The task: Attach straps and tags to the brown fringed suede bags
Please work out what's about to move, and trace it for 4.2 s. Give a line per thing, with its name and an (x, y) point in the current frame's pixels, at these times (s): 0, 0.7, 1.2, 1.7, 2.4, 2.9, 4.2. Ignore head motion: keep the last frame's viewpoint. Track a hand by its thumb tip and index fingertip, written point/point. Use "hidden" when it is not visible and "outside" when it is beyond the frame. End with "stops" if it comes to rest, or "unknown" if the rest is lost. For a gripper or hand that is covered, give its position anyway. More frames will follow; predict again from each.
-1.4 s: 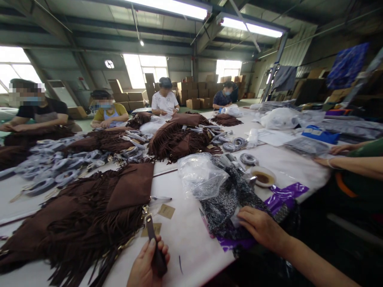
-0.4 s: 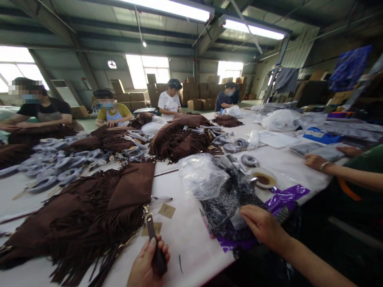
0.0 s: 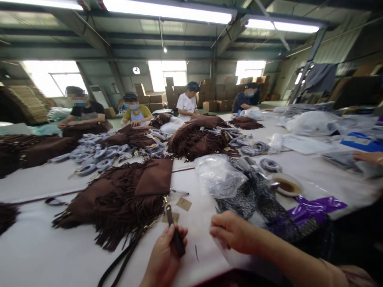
brown wrist strap: (175, 231) (176, 234) (177, 233) (165, 224) (173, 224) stops
clear plastic sleeve: (223, 246) (185, 228) (184, 228) (194, 240) (192, 248) (190, 248) (191, 251)
left hand: (177, 226)/(177, 226) (176, 228)/(179, 228) (180, 229)/(183, 227) (161, 216)/(165, 215) (168, 217)/(171, 214) (170, 220)/(171, 215) (179, 230)/(179, 225)
right hand: (212, 230)/(221, 239) (182, 216)/(185, 223) (180, 214)/(185, 224) (187, 233)/(195, 240) (185, 236)/(190, 243) (184, 233)/(185, 241) (187, 239)/(188, 240)

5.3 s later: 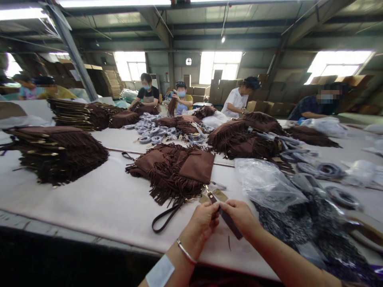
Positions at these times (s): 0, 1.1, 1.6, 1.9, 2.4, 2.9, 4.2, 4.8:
brown wrist strap: (224, 214) (226, 219) (228, 221) (228, 220) (226, 221) (227, 224) (205, 235) (204, 230)
clear plastic sleeve: (227, 218) (227, 221) (224, 216) (221, 212) (219, 211) (220, 213) (205, 231) (204, 227)
right hand: (218, 204)/(223, 213) (222, 216)/(227, 227) (214, 198)/(216, 210) (210, 192)/(211, 204) (209, 194)/(211, 205) (208, 189)/(210, 200) (214, 206)/(218, 219) (206, 190)/(208, 197)

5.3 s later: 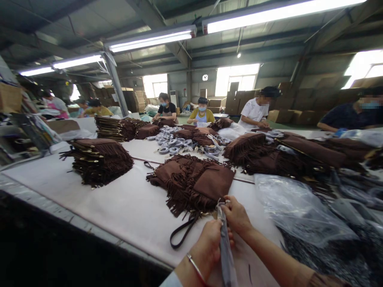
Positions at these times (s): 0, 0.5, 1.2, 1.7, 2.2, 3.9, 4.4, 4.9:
brown wrist strap: (225, 246) (227, 244) (221, 247) (215, 248) (212, 251) hidden (223, 221) (220, 235)
clear plastic sleeve: (225, 244) (227, 243) (221, 245) (215, 248) (212, 251) hidden (224, 215) (222, 222)
left hand: (223, 218)/(227, 224) (222, 206)/(222, 212) (221, 208)/(222, 215) (224, 220)/(223, 227) (222, 221)/(222, 229) unknown
right hand: (224, 205)/(223, 200) (222, 199)/(222, 203) (215, 201)/(219, 209) (218, 200)/(221, 210) (227, 220)/(220, 219) unknown

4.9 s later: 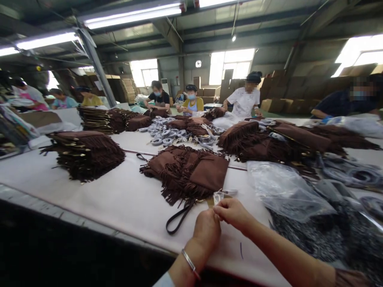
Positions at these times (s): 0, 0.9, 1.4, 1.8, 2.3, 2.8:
brown wrist strap: (214, 219) (210, 234) (213, 241) (212, 239) (210, 235) (214, 233)
clear plastic sleeve: (215, 207) (212, 228) (213, 240) (213, 237) (210, 233) (214, 230)
right hand: (216, 209)/(218, 217) (221, 216)/(217, 216) (218, 216)/(219, 219) (218, 209)/(218, 215) (214, 203)/(216, 213) (217, 205)/(218, 211)

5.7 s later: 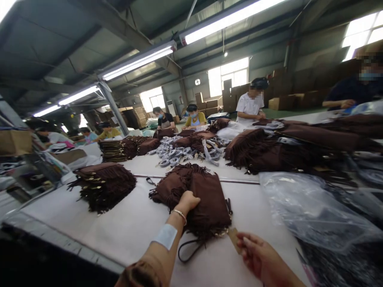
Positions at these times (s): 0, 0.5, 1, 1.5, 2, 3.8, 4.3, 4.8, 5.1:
brown fringed suede bag: (205, 203) (208, 195) (209, 195) (212, 206) (213, 203) stops
brown wrist strap: (190, 250) (199, 254) (211, 257) (216, 259) outside hidden hidden hidden (243, 270)
left hand: (201, 200)/(199, 199) (205, 180)/(204, 178) (205, 176)/(201, 175) (215, 277)/(211, 266) outside unknown
right hand: (242, 241)/(239, 237) (242, 230)/(236, 212) (245, 226)/(245, 236) (256, 237)/(251, 230) (252, 286)/(251, 286) outside unknown

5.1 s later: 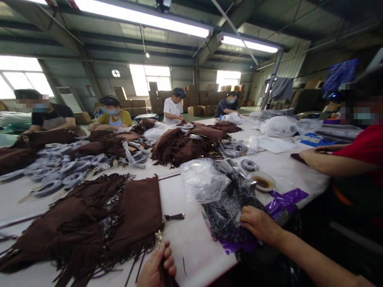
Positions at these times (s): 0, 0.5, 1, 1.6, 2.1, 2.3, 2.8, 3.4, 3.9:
brown wrist strap: (165, 267) (165, 274) outside outside (152, 262) (158, 248) (156, 247) (160, 248) (162, 255)
clear plastic sleeve: (241, 218) (241, 225) (182, 269) (180, 268) (192, 278) (198, 281) (192, 274) (191, 273) (189, 279)
left hand: (167, 243)/(167, 244) (168, 245)/(168, 245) (162, 257)/(166, 254) (170, 259)/(168, 256) (153, 257)/(157, 255) (160, 242)/(162, 240) (157, 245)/(161, 241) (162, 246)/(164, 243) (165, 254)/(166, 250)
right hand: (244, 223)/(245, 228) (241, 224)/(244, 231) (163, 251)/(173, 253) (165, 239)/(173, 244) (175, 254)/(186, 258) (175, 257)/(186, 262) (173, 256)/(184, 266) (174, 258)/(183, 266) (172, 273)/(177, 271)

